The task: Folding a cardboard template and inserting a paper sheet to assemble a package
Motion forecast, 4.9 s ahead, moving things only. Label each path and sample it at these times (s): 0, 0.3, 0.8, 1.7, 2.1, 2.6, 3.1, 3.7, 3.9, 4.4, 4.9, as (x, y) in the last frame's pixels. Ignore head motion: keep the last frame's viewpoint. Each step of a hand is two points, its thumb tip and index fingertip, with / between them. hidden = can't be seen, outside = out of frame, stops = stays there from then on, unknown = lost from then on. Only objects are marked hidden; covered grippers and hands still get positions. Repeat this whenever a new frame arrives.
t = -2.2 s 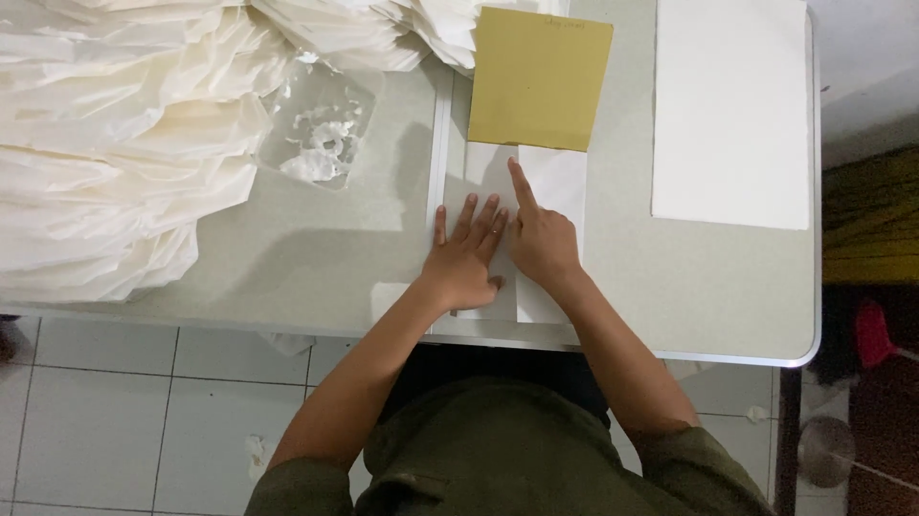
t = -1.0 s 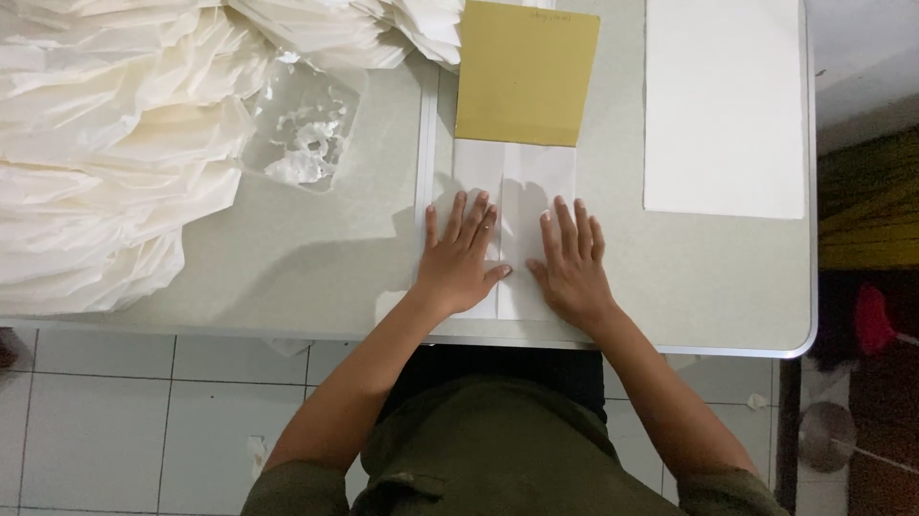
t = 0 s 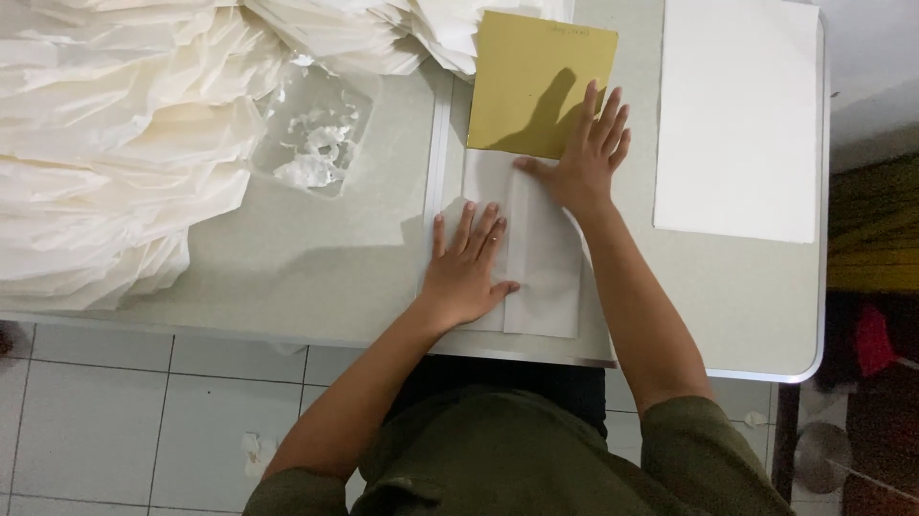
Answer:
yellow cardboard template: (540, 86) (540, 86) (540, 86) (540, 86) (540, 86) (540, 86) (540, 86) (547, 88) (557, 128) (528, 188) (536, 187)
folded white paper sheet: (520, 244) (520, 244) (520, 244) (520, 244) (520, 244) (520, 244) (520, 244) (520, 244) (520, 244) (520, 244) (512, 294)
left hand: (518, 284)/(500, 218) (517, 283)/(501, 221) (522, 240)/(509, 204) (519, 232)/(510, 194) (531, 236)/(521, 192) (564, 265)/(543, 217) (559, 264)/(524, 208) (557, 259)/(522, 202) (551, 246)/(528, 190) (467, 259)/(460, 213) (489, 277)/(490, 225)
right hand: (507, 160)/(597, 87) (513, 174)/(591, 109) (508, 277)/(567, 219) (576, 274)/(620, 233) (657, 286)/(647, 244) (634, 285)/(645, 241) (575, 226)/(586, 174) (593, 115)/(675, 61) (602, 132)/(685, 81) (579, 254)/(576, 212) (565, 219)/(565, 169)

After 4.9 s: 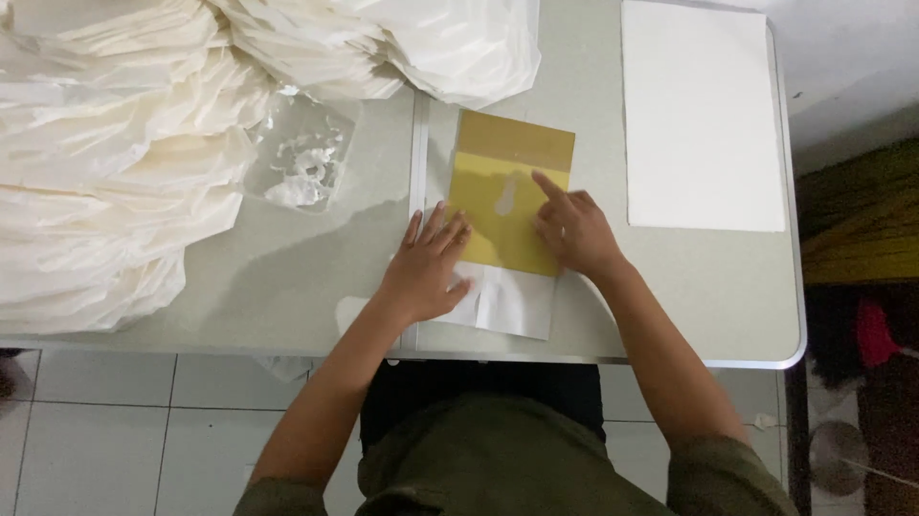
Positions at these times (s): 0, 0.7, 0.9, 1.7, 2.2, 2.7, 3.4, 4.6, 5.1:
left hand: (470, 282)/(468, 233) (469, 322)/(476, 299) (463, 323)/(466, 313) (464, 320)/(489, 290) (465, 291)/(474, 273) (464, 268)/(469, 256) (469, 259)/(473, 239) (473, 234)/(482, 228) (483, 229)/(488, 222)
right hand: (540, 223)/(534, 175) (517, 227)/(513, 178) (516, 231)/(512, 184) (512, 247)/(519, 196) (515, 247)/(519, 199) (515, 249)/(527, 195) (499, 248)/(511, 189) (509, 225)/(531, 177) (512, 220)/(523, 179)

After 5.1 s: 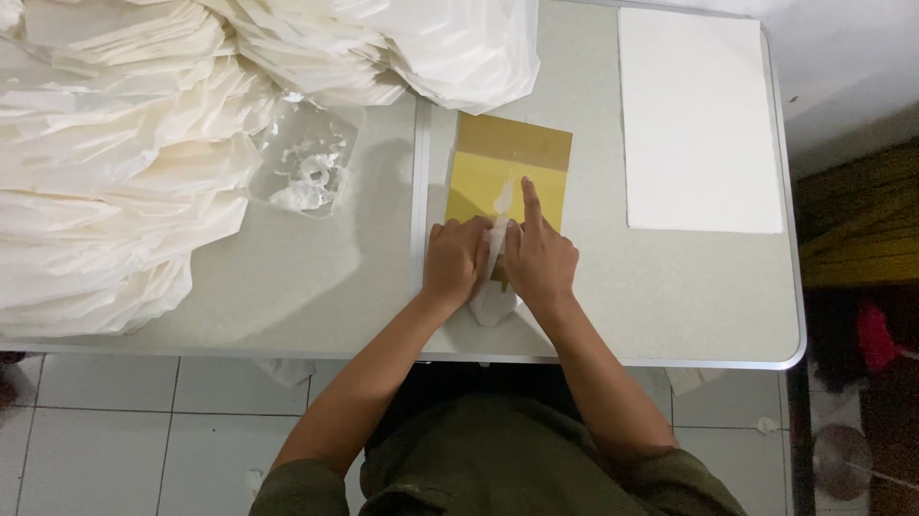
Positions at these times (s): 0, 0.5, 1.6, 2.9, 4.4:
folded white paper sheet: (491, 290) (495, 288) (508, 276) (509, 269) (511, 263)
left hand: (487, 232)/(492, 226) (497, 230)/(505, 230) (502, 212)/(498, 210) (508, 211)/(482, 178) (486, 221)/(466, 173)
right hand: (516, 224)/(527, 183) (512, 223)/(526, 186) (538, 207)/(543, 187) (515, 208)/(549, 170) (523, 200)/(550, 165)

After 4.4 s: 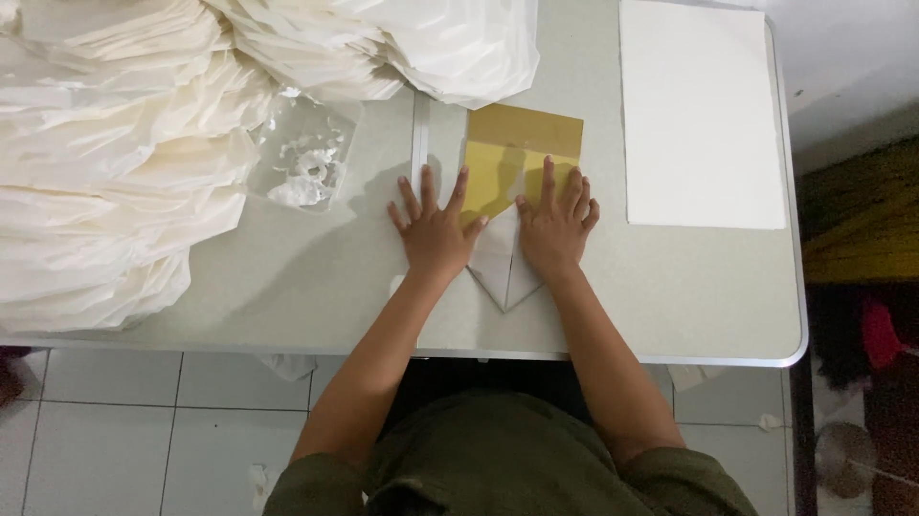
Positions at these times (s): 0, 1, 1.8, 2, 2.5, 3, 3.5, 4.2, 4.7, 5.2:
left hand: (483, 218)/(463, 169) (497, 285)/(505, 222) (502, 239)/(520, 203) (503, 240)/(518, 203) (502, 240)/(501, 197) (504, 241)/(504, 200) (504, 242)/(502, 204) (503, 235)/(499, 211) (494, 225)/(493, 224) (490, 233)/(496, 236)
right hand: (520, 196)/(548, 161) (521, 197)/(549, 163) (539, 278)/(557, 235) (510, 304)/(529, 255) (529, 244)/(549, 200) (530, 236)/(522, 212) (531, 235)/(521, 212) (534, 230)/(541, 182) (530, 232)/(541, 189) (528, 249)/(530, 211)

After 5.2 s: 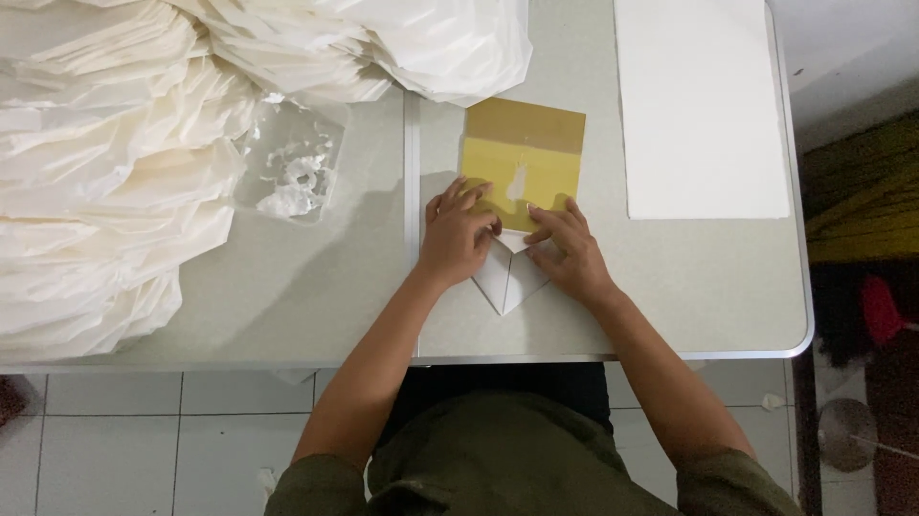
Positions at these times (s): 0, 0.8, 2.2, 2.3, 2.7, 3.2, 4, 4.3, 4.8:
folded white paper sheet: (510, 262) (508, 262) (526, 252) (534, 252) (533, 251) (513, 260) stops
left hand: (488, 234)/(494, 237) (507, 254)/(495, 233) (515, 238)/(497, 219) (518, 237)/(502, 218) (521, 235)/(502, 221) (502, 237)/(501, 219) (502, 235)/(499, 220) (502, 235)/(499, 220) (500, 238)/(496, 227)
right hand: (528, 249)/(528, 211) (511, 254)/(523, 202) (318, 240)/(297, 194) (284, 241)/(268, 188) (276, 254)/(273, 201) (488, 233)/(447, 183) (505, 293)/(510, 256) (506, 289)/(514, 254) (526, 292)/(530, 234)

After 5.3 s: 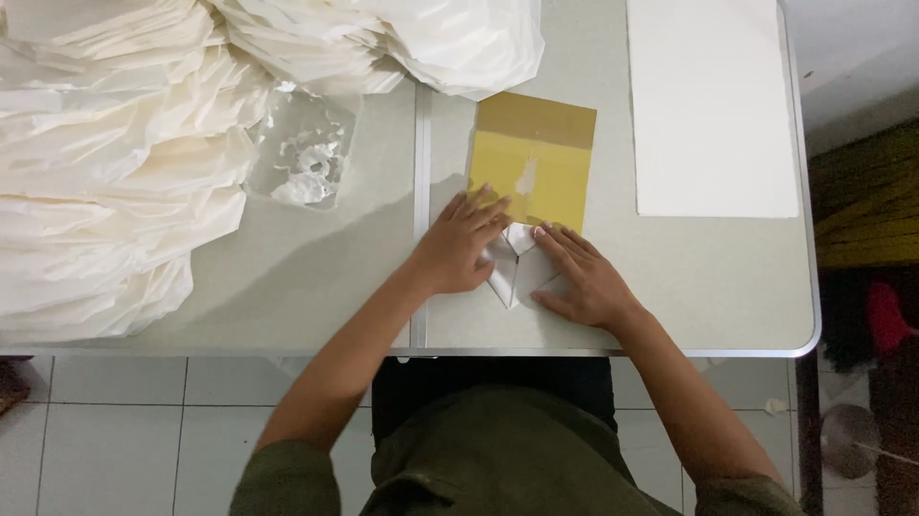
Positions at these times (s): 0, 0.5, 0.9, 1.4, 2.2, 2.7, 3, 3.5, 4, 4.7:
yellow cardboard template: (530, 173) (528, 184) (532, 223) (532, 242) (519, 176) stops
folded white paper sheet: (517, 258) (516, 271) (516, 311) (521, 324) (515, 250) stops
left hand: (492, 264)/(507, 227) (461, 265)/(505, 245) (483, 353)/(499, 300) (500, 348)/(508, 316) (500, 275)/(503, 269) (508, 262)/(505, 259) (513, 256)/(504, 257) (513, 250)/(498, 253) (512, 246)/(501, 226) (507, 250)/(500, 228)
right hand: (536, 296)/(536, 231) (549, 306)/(537, 248) (535, 361)/(529, 300) (531, 358)/(530, 327) (528, 279)/(516, 256) (532, 260)/(522, 235) (530, 254)/(517, 230) (527, 247)/(514, 220) (521, 250)/(537, 183) (526, 263)/(535, 182)

